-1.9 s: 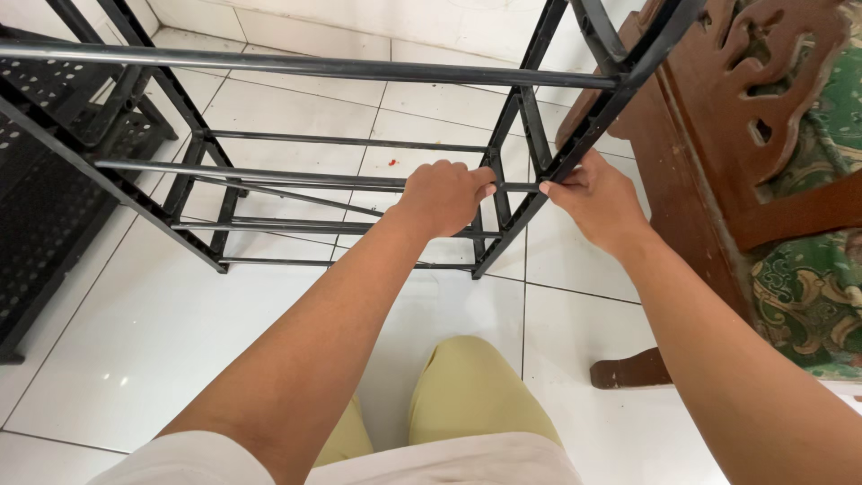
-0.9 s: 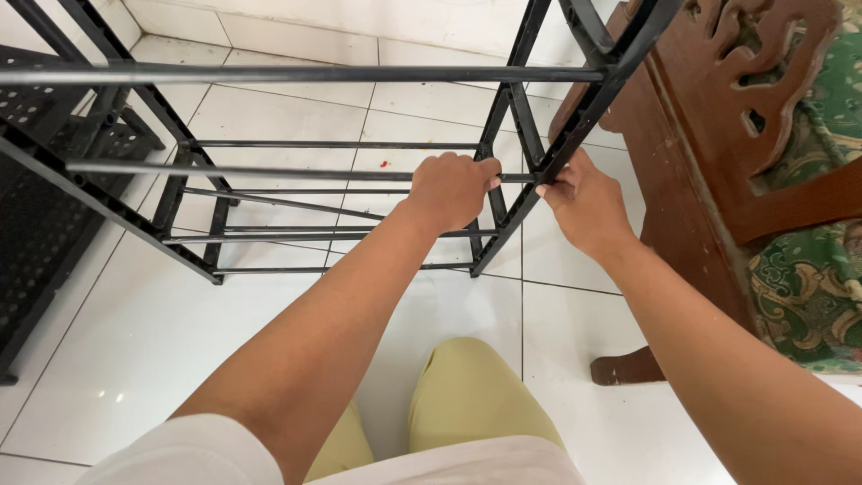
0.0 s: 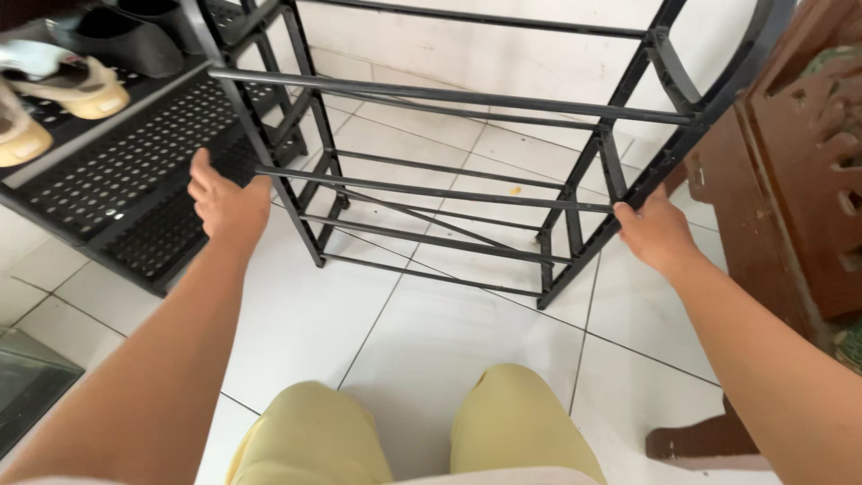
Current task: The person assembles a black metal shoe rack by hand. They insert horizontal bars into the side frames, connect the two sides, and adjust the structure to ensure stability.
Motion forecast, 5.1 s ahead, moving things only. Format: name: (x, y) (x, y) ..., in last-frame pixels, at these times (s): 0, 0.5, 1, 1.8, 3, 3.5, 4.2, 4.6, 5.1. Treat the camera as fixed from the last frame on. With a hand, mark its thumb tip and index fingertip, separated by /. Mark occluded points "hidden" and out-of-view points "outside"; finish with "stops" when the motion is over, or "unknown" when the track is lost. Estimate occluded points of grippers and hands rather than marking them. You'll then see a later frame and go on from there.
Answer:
black metal shoe rack: (438, 155) (448, 150) (419, 152) (417, 161) (410, 140) (424, 156) (422, 155) (410, 161) (415, 164)
left hand: (264, 185)/(198, 152) (261, 148)/(242, 134) (316, 198)/(285, 160) (548, 207)/(547, 211) (323, 223)/(301, 189) (228, 140)/(135, 68) (220, 128)/(189, 96) (181, 93)/(203, 115) (217, 124)/(220, 120)
right hand: (620, 206)/(640, 188) (527, 235)/(537, 254) (547, 218)/(555, 229) (581, 211)/(584, 207) (493, 233)/(500, 241) (287, 142)/(286, 109) (281, 126)/(268, 117) (249, 141)/(262, 133) (237, 135)/(278, 148)

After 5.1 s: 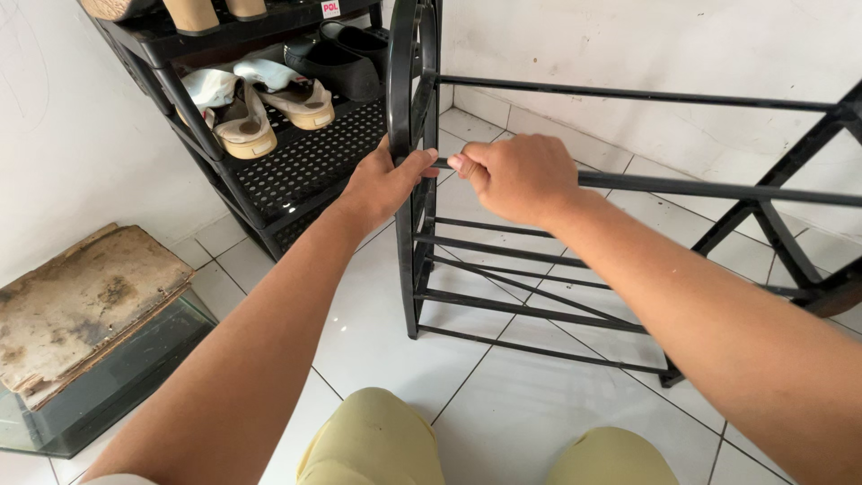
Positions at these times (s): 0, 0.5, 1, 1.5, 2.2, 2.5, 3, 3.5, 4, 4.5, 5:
black metal shoe rack: (586, 209) (582, 210) (581, 219) (573, 214) (559, 210) (551, 221) (552, 220) (585, 235) (541, 261) (537, 259) (518, 266)
left hand: (433, 150)/(422, 145) (391, 183)/(364, 168) (409, 241)/(402, 225) (404, 233)/(400, 224) (405, 218)/(385, 209) (472, 294)/(462, 289) (501, 293)/(480, 256) (433, 230)/(413, 226) (392, 286)/(376, 293) (547, 320)/(553, 316) (612, 348)/(602, 345)
right hand: (449, 162)/(470, 176) (456, 189)/(446, 166) (469, 264)/(455, 243) (478, 256)/(452, 233) (538, 325)/(519, 307) (650, 365)/(644, 365) (697, 312)/(706, 325) (749, 298)/(734, 339) (719, 318)/(687, 337) (706, 329)/(680, 339) (669, 348)/(660, 341)

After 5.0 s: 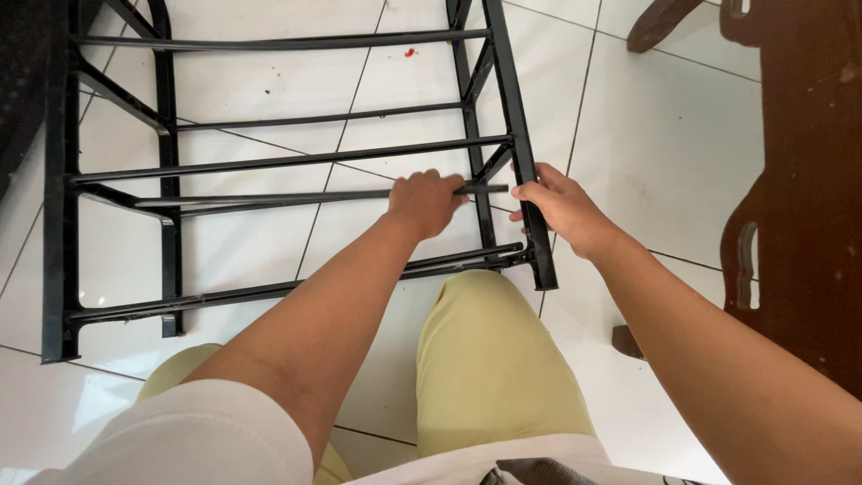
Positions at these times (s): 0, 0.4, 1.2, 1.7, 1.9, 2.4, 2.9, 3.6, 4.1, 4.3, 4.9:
black metal shoe rack: (296, 141) (305, 139) (292, 147) (287, 148) (287, 149) (286, 148) (284, 154) (298, 146) (306, 151) (301, 154) (319, 153)
left hand: (463, 199)/(455, 194) (471, 191)/(481, 172) (498, 176)/(487, 167) (481, 177)/(496, 162) (484, 178)/(497, 158) (478, 177)/(496, 163) (471, 187)/(488, 164) (477, 175)/(473, 183) (434, 181)/(429, 199) (430, 180)/(429, 197) (399, 214)/(398, 202)
right hand: (519, 191)/(513, 175) (523, 180)/(528, 155) (513, 182)/(504, 151) (517, 182)/(503, 154) (518, 182)/(502, 154) (515, 183)/(499, 155) (518, 183)/(500, 157) (528, 151)/(508, 152) (541, 128)/(509, 153) (537, 122)/(500, 146) (581, 163)/(547, 195)

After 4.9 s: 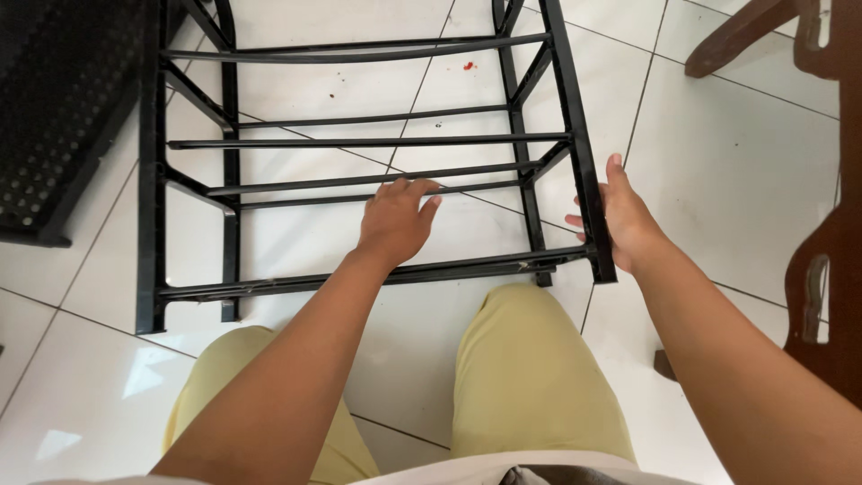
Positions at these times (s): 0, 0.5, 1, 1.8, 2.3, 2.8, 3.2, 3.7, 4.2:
black metal shoe rack: (370, 135) (376, 140) (369, 143) (370, 128) (413, 108) (389, 108) (373, 83) (386, 82) (375, 87)
left hand: (438, 199)/(436, 188) (553, 234)/(540, 240) (546, 234)/(542, 245) (550, 225)/(544, 233) (538, 194)/(524, 212) (565, 168)/(549, 184) (603, 138)/(644, 94) (601, 145)/(622, 97) (600, 139)/(617, 97)
right hand: (619, 157)/(581, 190) (628, 236)/(612, 220) (618, 250)/(595, 226) (615, 230)/(596, 202) (664, 168)/(647, 155) (666, 124)/(645, 107) (608, 137)/(609, 102) (601, 149)/(617, 110) (612, 147)/(609, 117)

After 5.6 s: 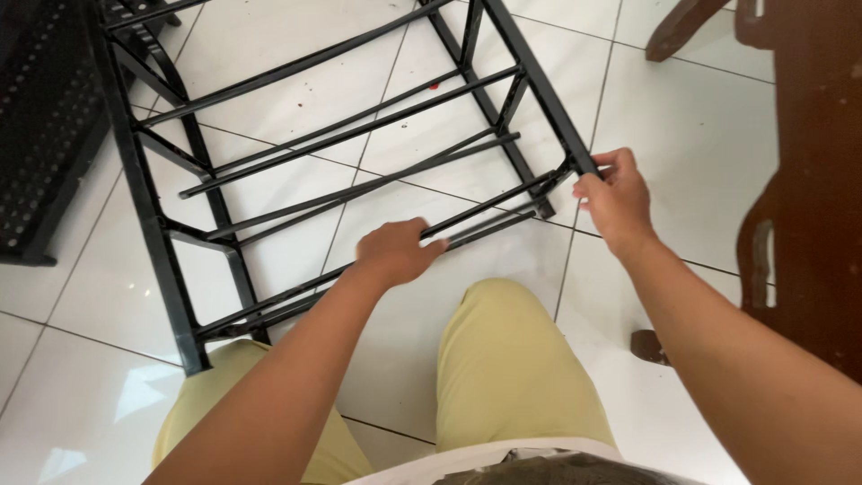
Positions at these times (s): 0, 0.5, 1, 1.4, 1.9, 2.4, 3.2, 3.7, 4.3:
black metal shoe rack: (343, 141) (330, 151) (329, 152) (330, 157) (332, 158) (332, 162) (345, 159) (333, 174) (338, 181)
left hand: (442, 245)/(423, 234) (507, 196)/(504, 205) (508, 196)/(506, 203) (508, 200)/(505, 209) (505, 207)/(508, 224) (525, 201)/(523, 225) (485, 176)/(485, 204) (496, 244)/(491, 258) (547, 234)/(535, 248)
right hand: (584, 180)/(592, 165) (580, 188)/(580, 160) (582, 185)/(577, 162) (578, 192)/(578, 166) (578, 197)/(577, 170) (577, 188)/(561, 175) (615, 182)/(581, 189) (545, 235)/(556, 208) (543, 229)/(554, 214)

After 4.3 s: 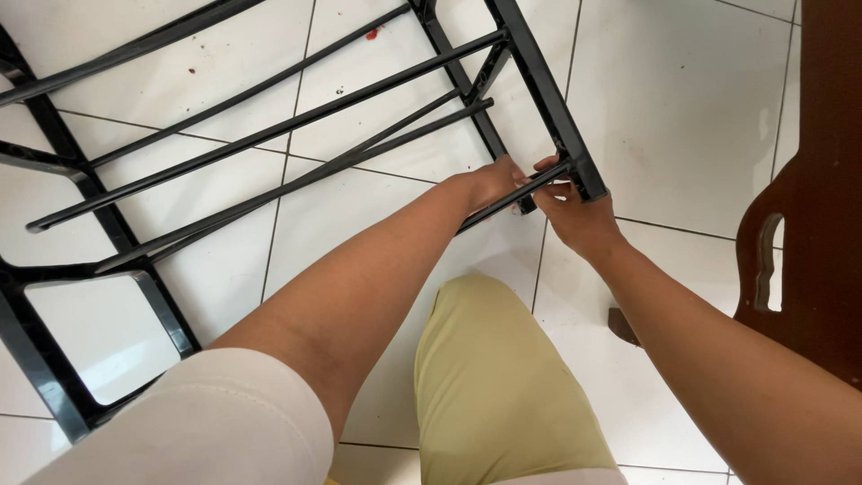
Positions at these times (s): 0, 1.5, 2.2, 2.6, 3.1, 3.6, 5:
black metal shoe rack: (269, 148) (272, 149) (275, 156) (278, 160) (277, 156) (277, 154) (292, 151)
left hand: (530, 188)/(517, 203) (505, 200)/(507, 215) (458, 212)/(456, 218) (461, 226)/(455, 232) (463, 226)/(462, 235) (504, 201)/(513, 182) (515, 198)/(529, 196)
right hand: (528, 191)/(540, 170) (536, 191)/(536, 167) (522, 204)/(515, 180) (519, 204)/(512, 191) (523, 202)/(523, 188) (524, 200)/(528, 187) (537, 185)/(543, 171)

